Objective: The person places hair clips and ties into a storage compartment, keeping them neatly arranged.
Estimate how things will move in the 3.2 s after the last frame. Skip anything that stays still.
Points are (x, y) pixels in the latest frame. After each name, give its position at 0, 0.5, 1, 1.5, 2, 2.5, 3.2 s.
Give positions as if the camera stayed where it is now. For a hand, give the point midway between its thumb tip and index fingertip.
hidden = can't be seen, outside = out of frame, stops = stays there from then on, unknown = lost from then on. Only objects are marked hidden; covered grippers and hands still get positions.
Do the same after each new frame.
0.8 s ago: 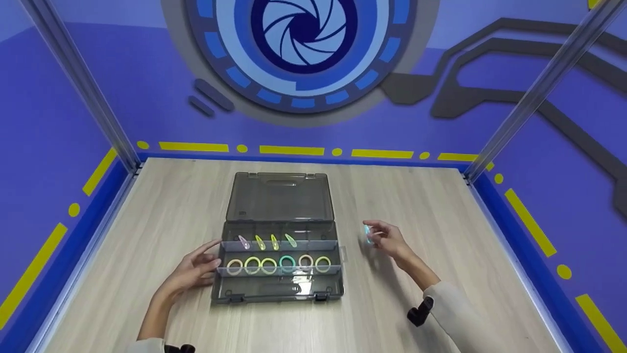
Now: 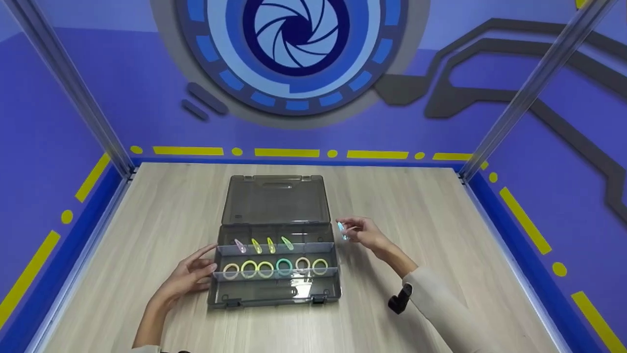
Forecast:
light blue hair clip: (343, 230) (335, 228) (323, 222) (314, 226) (308, 235) (303, 239) (304, 243)
right hand: (344, 230) (338, 228) (326, 222) (316, 227) (312, 235) (310, 241) (310, 242)

